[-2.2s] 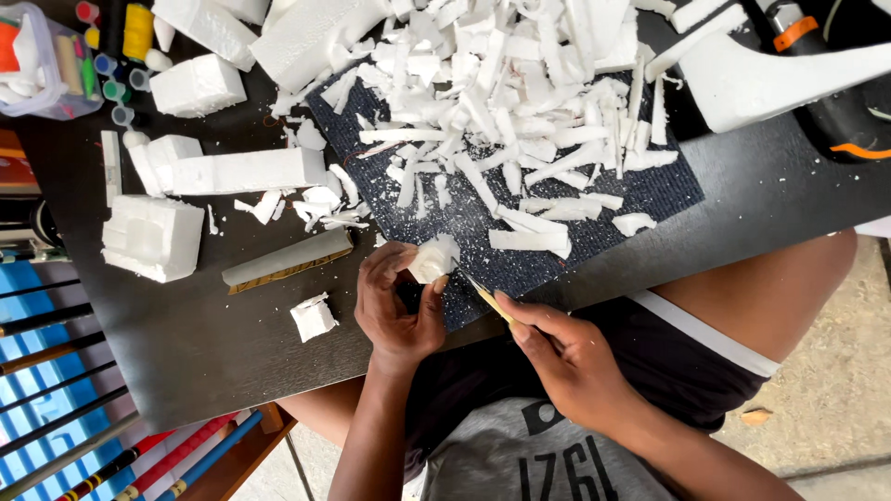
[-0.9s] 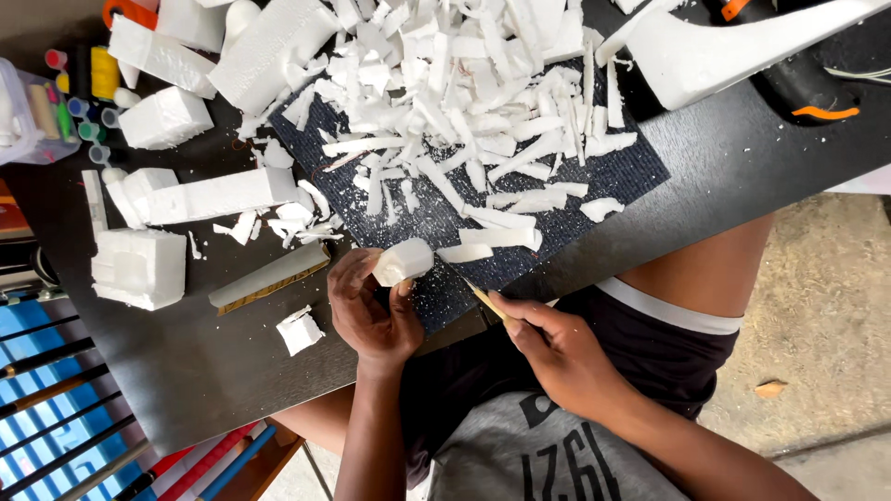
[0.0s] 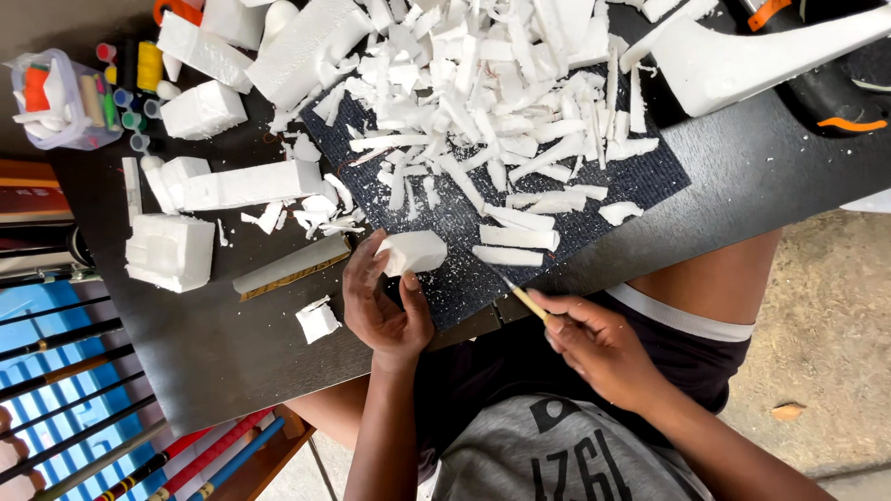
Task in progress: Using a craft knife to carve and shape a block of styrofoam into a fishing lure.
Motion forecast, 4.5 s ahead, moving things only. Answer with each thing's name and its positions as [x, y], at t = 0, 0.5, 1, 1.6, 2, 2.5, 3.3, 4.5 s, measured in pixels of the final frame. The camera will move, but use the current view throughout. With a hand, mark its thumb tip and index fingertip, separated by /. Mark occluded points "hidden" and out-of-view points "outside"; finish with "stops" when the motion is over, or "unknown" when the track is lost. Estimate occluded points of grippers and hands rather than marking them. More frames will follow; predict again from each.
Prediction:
small carved styrofoam block: [412, 252] [427, 256] [424, 255] [424, 257] [425, 257] [426, 256] [421, 255] [434, 268]
yellow craft knife: [526, 299] [496, 292] [479, 310] [461, 292] [471, 292] [471, 286] [496, 306] [478, 319]
left hand: [404, 276]/[383, 256] [426, 278]/[400, 258] [429, 278]/[406, 265] [427, 279]/[408, 273] [427, 280]/[407, 274] [429, 278]/[407, 273] [423, 279]/[404, 273] [431, 290]/[414, 272]
right hand: [554, 323]/[532, 297] [525, 327]/[504, 289] [512, 350]/[488, 311] [484, 327]/[467, 291] [492, 324]/[476, 290] [494, 315]/[477, 287] [519, 336]/[503, 308] [510, 359]/[490, 330]

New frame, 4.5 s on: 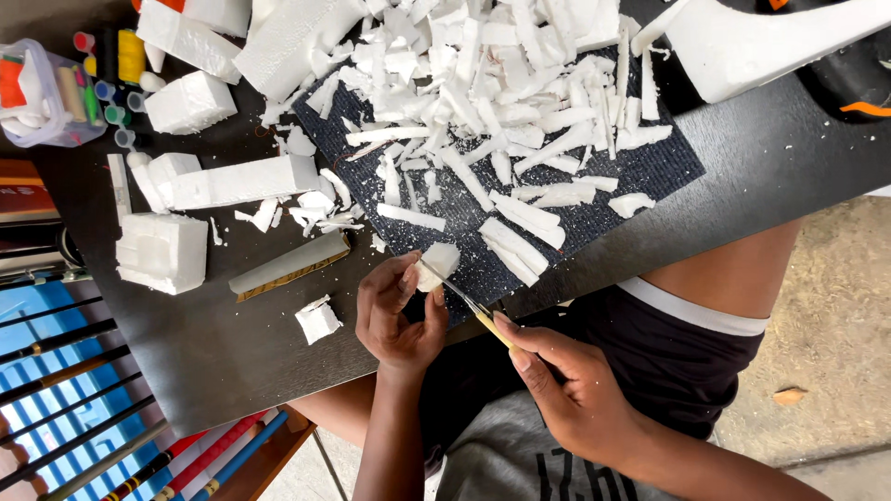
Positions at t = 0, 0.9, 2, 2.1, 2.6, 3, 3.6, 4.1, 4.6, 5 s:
yellow craft knife: [484, 319] [483, 315] [495, 305] [485, 288] [499, 299] [544, 283] [572, 246] [535, 228] [491, 320] [487, 319]
wide styrofoam shaving: [515, 245] [515, 245] [515, 245] [515, 245] [515, 245] [515, 245] [535, 228] [522, 213] [530, 207] [530, 207]
narrow styrofoam shaving: [510, 260] [510, 260] [510, 260] [510, 260] [510, 260] [510, 260] [524, 248] [516, 223] stops
tapered styrofoam shaving: [529, 218] [529, 218] [529, 218] [529, 218] [529, 218] [529, 218] [539, 193] stops
long styrofoam shaving: hidden hidden hidden hidden hidden [483, 239] [499, 216] [488, 192] stops
right hand: [519, 360]/[496, 329] [517, 359]/[498, 316] [524, 331]/[503, 300] [521, 330]/[500, 298] [524, 322]/[504, 297] [571, 309]/[552, 282] [586, 284]/[577, 245] [555, 263]/[541, 220] [521, 355]/[501, 318] [521, 353]/[501, 326]

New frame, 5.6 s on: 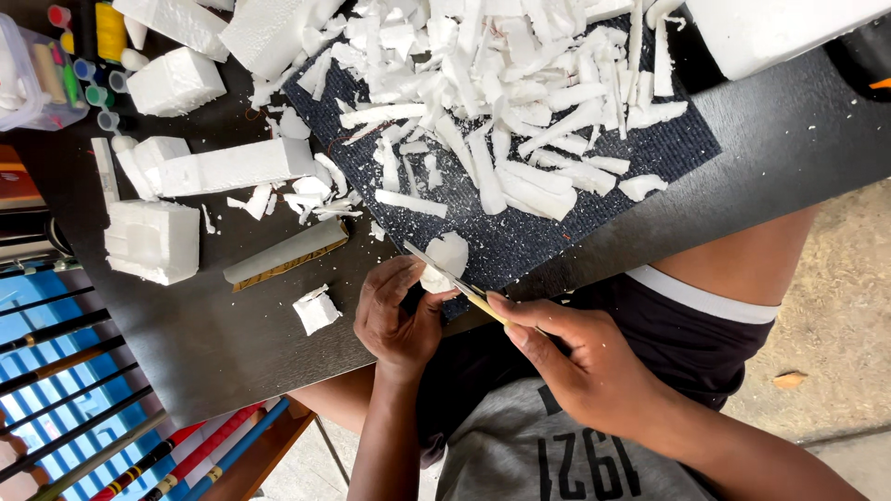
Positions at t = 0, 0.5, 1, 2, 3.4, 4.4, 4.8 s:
small carved styrofoam block: [444, 262] [447, 264] [442, 262] [442, 261] [415, 262] [434, 263] [435, 266]
yellow craft knife: [480, 303] [484, 288] [491, 288] [496, 279] [557, 286] [496, 323] [484, 322]
left hand: [448, 287]/[418, 272] [452, 285]/[420, 270] [450, 284]/[414, 268] [450, 285]/[413, 269] [412, 283]/[379, 265] [441, 287]/[403, 272] [440, 288]/[410, 268]
right hand: [519, 338]/[492, 304] [524, 323]/[496, 291] [526, 317]/[502, 293] [522, 299]/[501, 277] [578, 287]/[545, 268] [528, 359]/[502, 313] [513, 357]/[490, 315]

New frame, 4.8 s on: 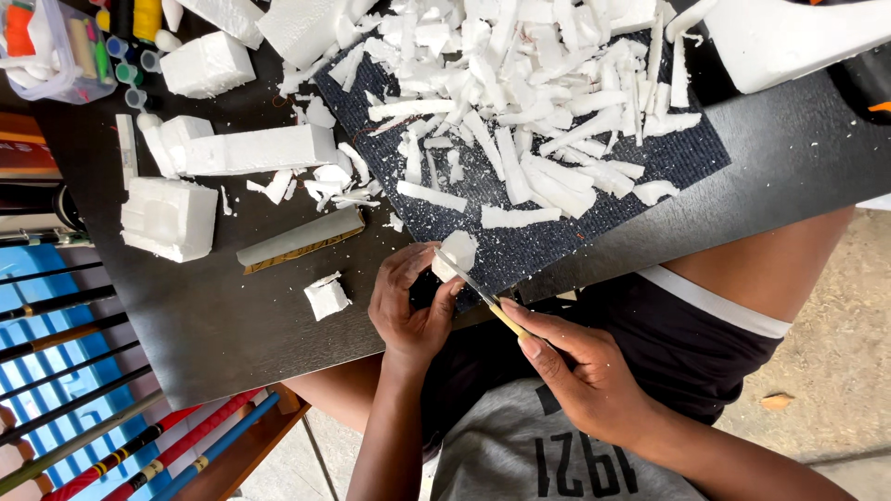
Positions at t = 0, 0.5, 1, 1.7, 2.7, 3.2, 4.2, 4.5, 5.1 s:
small carved styrofoam block: [455, 256] [455, 257] [455, 257] [457, 258] [457, 255] [455, 257] [414, 258] [399, 263] [425, 255]
yellow craft knife: [500, 313] [500, 314] [491, 306] [510, 316] [510, 298] [516, 289] [534, 264] [530, 262] [519, 301]
left hand: [459, 278]/[432, 256] [456, 284]/[435, 261] [457, 283]/[433, 269] [458, 284]/[434, 267] [459, 279]/[430, 263] [456, 279]/[428, 266] [372, 274]/[371, 251] [354, 271]/[354, 246] [406, 273]/[383, 239]
right hand: [528, 347]/[506, 307] [530, 349]/[511, 317] [521, 341]/[502, 307] [540, 349]/[518, 313] [534, 321]/[518, 298] [539, 315]/[522, 291] [558, 286]/[544, 244] [555, 287]/[538, 246] [546, 324]/[518, 281]

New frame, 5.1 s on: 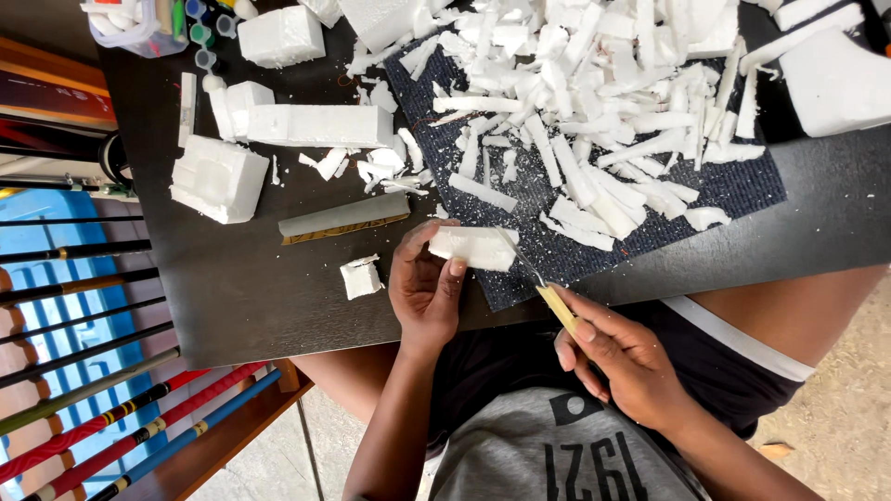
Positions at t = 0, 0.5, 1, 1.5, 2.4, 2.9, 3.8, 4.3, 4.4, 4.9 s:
small carved styrofoam block: [473, 248] [489, 248] [502, 248] stops
yellow craft knife: [557, 306] [550, 310] [541, 313] [532, 309] [542, 309] [543, 300] [547, 293] [544, 284] [544, 283] [560, 297]
left hand: [454, 262]/[434, 227] [484, 268]/[467, 243] [496, 274]/[486, 255] [496, 274]/[486, 260] [494, 276]/[486, 261] [497, 275]/[487, 259] [502, 268]/[489, 258] [502, 269]/[489, 259] [509, 270]/[494, 259] [512, 264]/[489, 256]
right hand: [583, 333]/[557, 287] [569, 348]/[555, 294] [566, 351]/[545, 304] [559, 345]/[536, 299] [564, 340]/[543, 292] [562, 330]/[542, 291] [562, 317]/[544, 286] [561, 308]/[541, 278] [563, 306]/[543, 276] [575, 321]/[554, 290]

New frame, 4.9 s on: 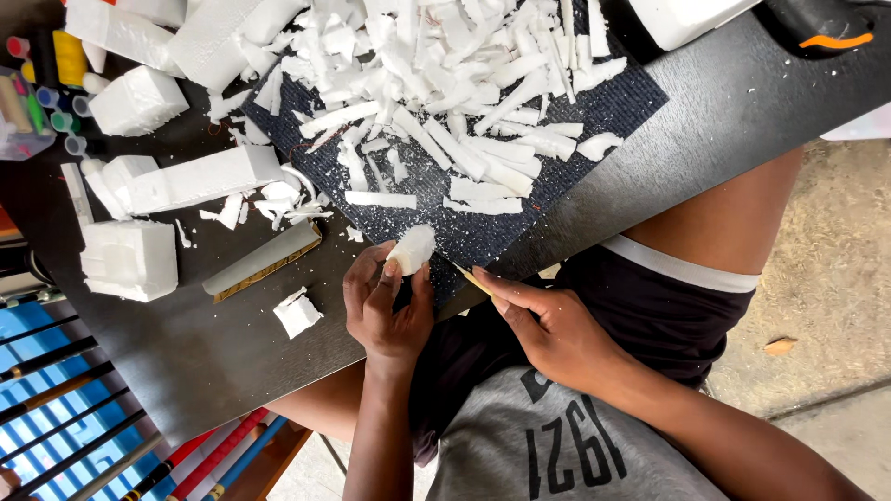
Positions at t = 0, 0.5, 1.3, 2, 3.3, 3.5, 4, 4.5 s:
small carved styrofoam block: [411, 249] [410, 251] [381, 266] [377, 280] [377, 263] [376, 267] [375, 269] [384, 259]
yellow craft knife: [476, 283] [480, 283] [500, 291] [485, 300] [484, 298] [483, 297] [485, 294] [484, 290]
left hand: [421, 263]/[390, 264] [423, 264]/[389, 266] [367, 291]/[347, 264] [358, 301]/[342, 291] [377, 281]/[355, 270] [367, 294]/[357, 269] [365, 290]/[358, 282] [382, 286]/[365, 279]
right hand: [496, 302]/[469, 277] [505, 301]/[475, 275] [525, 315]/[499, 277] [505, 323]/[481, 283] stops

